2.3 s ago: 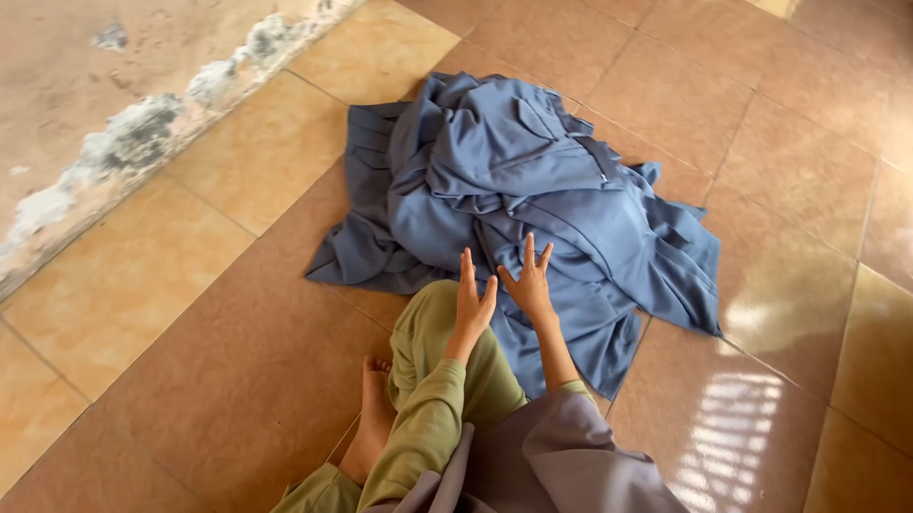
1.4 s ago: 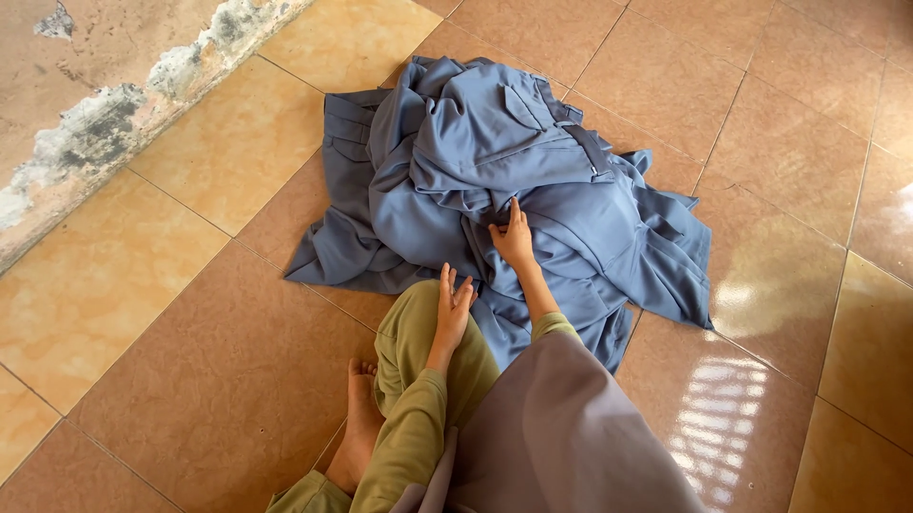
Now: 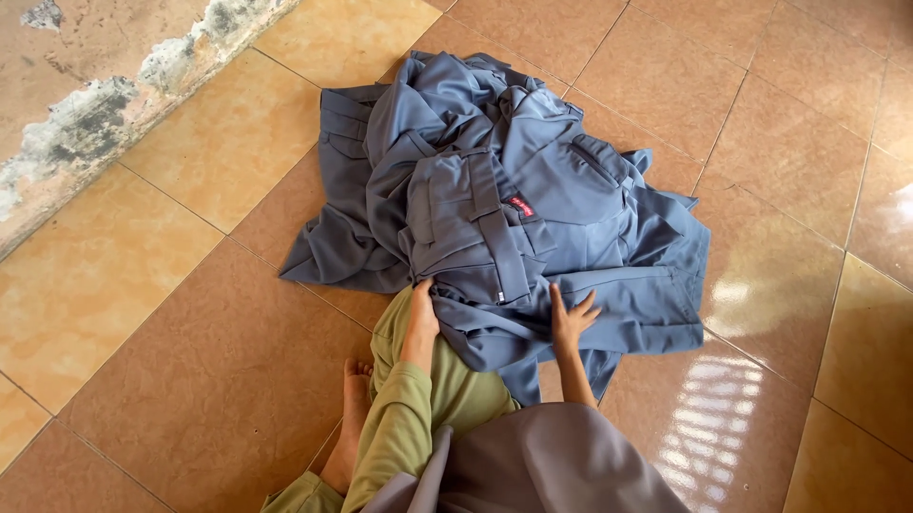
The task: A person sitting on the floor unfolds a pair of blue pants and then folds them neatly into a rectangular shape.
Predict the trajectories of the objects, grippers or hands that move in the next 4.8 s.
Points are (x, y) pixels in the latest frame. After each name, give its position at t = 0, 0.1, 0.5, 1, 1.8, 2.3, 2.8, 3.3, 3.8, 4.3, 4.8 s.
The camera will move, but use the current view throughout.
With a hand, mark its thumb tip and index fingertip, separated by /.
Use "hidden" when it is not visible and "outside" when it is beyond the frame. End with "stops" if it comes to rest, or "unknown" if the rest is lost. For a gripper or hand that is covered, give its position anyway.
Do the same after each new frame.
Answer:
blue pants with red label: (492, 264) (497, 267) (480, 280) (363, 253) (156, 445) (182, 422) (201, 405) (197, 403) (89, 505) outside outside
left hand: (433, 269)/(428, 270) (439, 273)/(433, 273) (441, 280)/(437, 274) (314, 324)/(306, 306) (197, 478)/(112, 505) (194, 450)/(185, 442) outside outside outside outside outside
right hand: (551, 287)/(592, 293) (533, 312)/(573, 311) (526, 298)/(531, 278) (418, 277)/(413, 256) (258, 415)/(224, 404) (257, 407)/(256, 380) (279, 355)/(260, 332) (229, 369)/(231, 357) (25, 460)/(17, 455) outside outside

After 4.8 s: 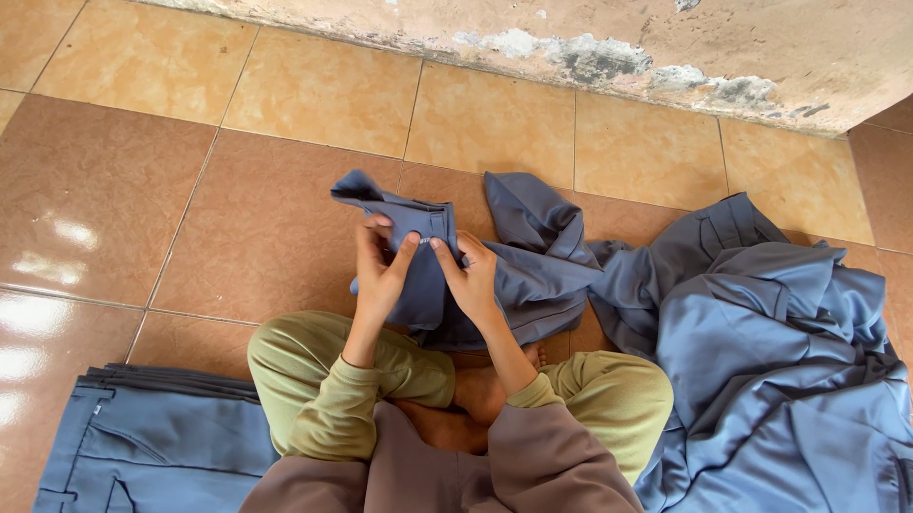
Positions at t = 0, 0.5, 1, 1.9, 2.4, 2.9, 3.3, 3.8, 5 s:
blue pants with red label: (485, 271) (494, 273) (486, 258) (479, 250) (488, 253) (448, 242) (443, 239) (441, 242) (469, 255)
left hand: (414, 234)/(390, 223) (439, 237)/(408, 217) (406, 194)/(417, 176) (406, 171)/(410, 161) (424, 183)/(429, 177) (296, 160)/(297, 154) (316, 162)/(316, 153) (316, 167)/(316, 160) (357, 251)/(334, 238)
right hand: (434, 239)/(439, 259) (424, 259)/(426, 244) (434, 291)/(449, 273) (470, 301)/(465, 294) (453, 296)/(453, 298) (553, 300)/(589, 290) (471, 307)/(493, 288) (464, 304)/(469, 307) (526, 296)/(527, 293)

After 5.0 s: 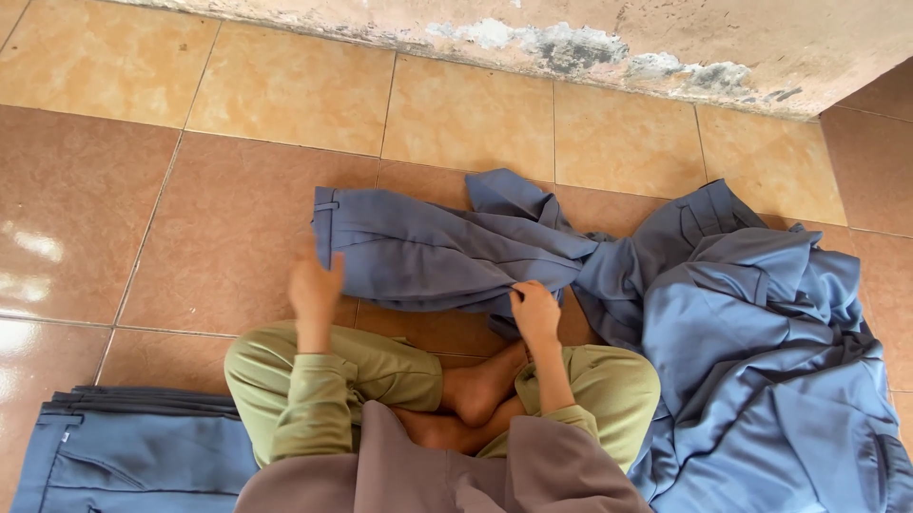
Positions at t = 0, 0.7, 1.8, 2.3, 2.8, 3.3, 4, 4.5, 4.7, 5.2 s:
blue pants with red label: (454, 254) (458, 251) (412, 260) (414, 260) (413, 260) (412, 260) (417, 267) (426, 267) stops
left hand: (339, 255)/(314, 243) (415, 276)/(411, 268) (384, 247)/(382, 254) (386, 245)/(388, 253) (387, 244)/(387, 253) (388, 246)/(388, 253) (353, 222)/(346, 223) (339, 229)/(322, 226) (330, 223)/(329, 202) (329, 219)/(332, 208)
right hand: (513, 293)/(513, 290) (514, 283)/(520, 280) (474, 328)/(476, 306) (474, 318)/(472, 288) (471, 317)/(471, 290) (475, 307)/(488, 279) (564, 297)/(565, 289) (582, 297)/(578, 289) (565, 315)/(557, 305) (564, 318)/(565, 307)

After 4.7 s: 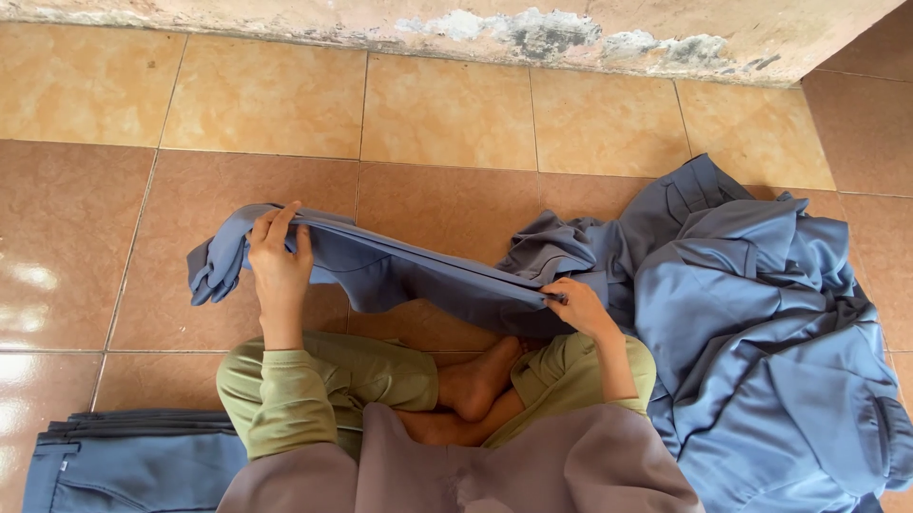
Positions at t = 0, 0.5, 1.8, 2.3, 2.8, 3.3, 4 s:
blue pants with red label: (407, 268) (407, 268) (414, 209) (408, 234) (400, 244) (336, 249) (328, 253)
left hand: (301, 226)/(298, 205) (300, 222)/(301, 210) (279, 163)/(266, 160) (249, 276)/(254, 276) (397, 313)/(382, 268) (289, 308)/(267, 276) (394, 324)/(392, 280)
right hand: (550, 300)/(542, 291) (551, 303)/(552, 292) (645, 191)/(643, 181) (552, 295)/(545, 284) (539, 295)/(554, 269) (519, 295)/(534, 274) (555, 269)/(553, 255)

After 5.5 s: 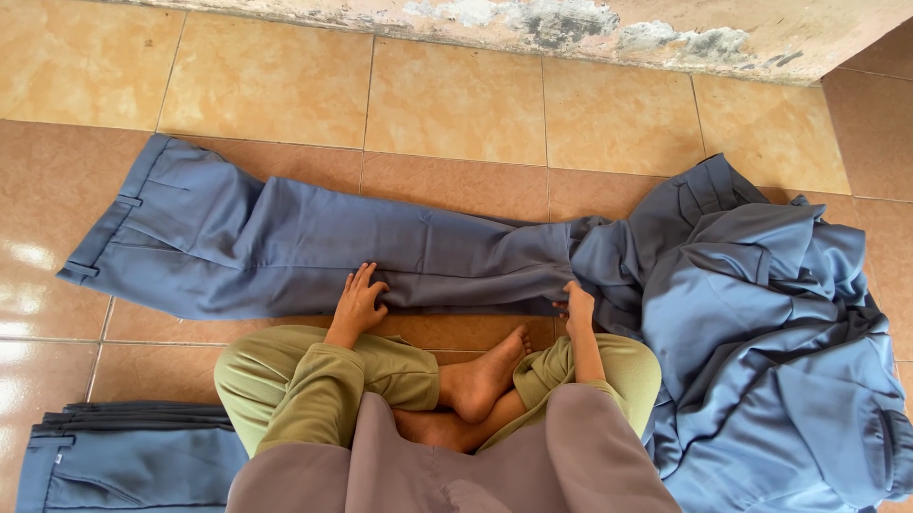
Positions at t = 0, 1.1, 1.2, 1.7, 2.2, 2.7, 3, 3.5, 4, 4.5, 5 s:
blue pants with red label: (325, 248) (326, 248) (326, 247) (328, 249) (326, 246) (323, 246) (322, 246) (323, 246) (325, 246) (375, 244) (370, 241)
left hand: (381, 307)/(383, 290) (385, 285)/(362, 260) (376, 283)/(350, 260) (376, 283)/(344, 259) (370, 282)/(342, 258) (331, 276)/(316, 277) (319, 267)/(314, 270) (339, 278)/(318, 270) (341, 281)/(320, 270) (386, 297)/(374, 284) (393, 304)/(390, 299)
right hand: (563, 285)/(565, 287) (562, 254)/(569, 266) (560, 248)/(569, 261) (585, 205)/(586, 201) (562, 275)/(574, 272) (547, 276)/(560, 275) (553, 276)/(563, 270) (555, 288)/(568, 285) (550, 280)/(571, 269) (631, 257)/(643, 235) (577, 277)/(591, 272)

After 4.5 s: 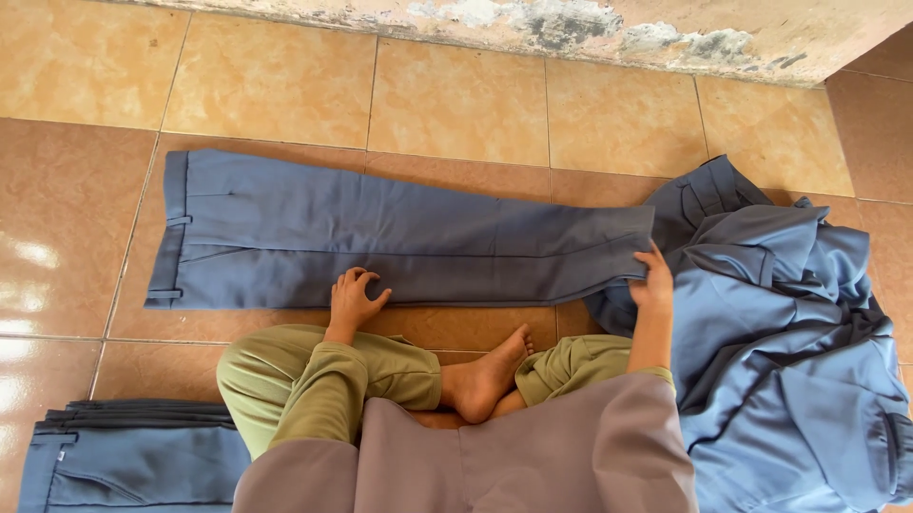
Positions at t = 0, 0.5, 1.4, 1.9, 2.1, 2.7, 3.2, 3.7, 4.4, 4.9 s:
blue pants with red label: (378, 239) (373, 236) (355, 235) (333, 231) (322, 231) (354, 237) (374, 241) stops
left hand: (389, 293)/(377, 279) (395, 300)/(392, 294) (420, 252)/(432, 261) (396, 226)/(372, 194) (343, 242)/(323, 210) (384, 280)/(369, 260) (393, 277)/(384, 269) (393, 277)/(383, 268) (386, 270)/(383, 268) (401, 278)/(385, 273)
right hand: (635, 256)/(647, 234) (580, 275)/(594, 271) (507, 240)/(511, 235) (433, 287)/(435, 268) (468, 275)/(484, 258) (515, 280)/(518, 278) (533, 279)/(540, 275) (503, 308)/(507, 292) (506, 281)/(510, 281) (506, 309)/(511, 290)

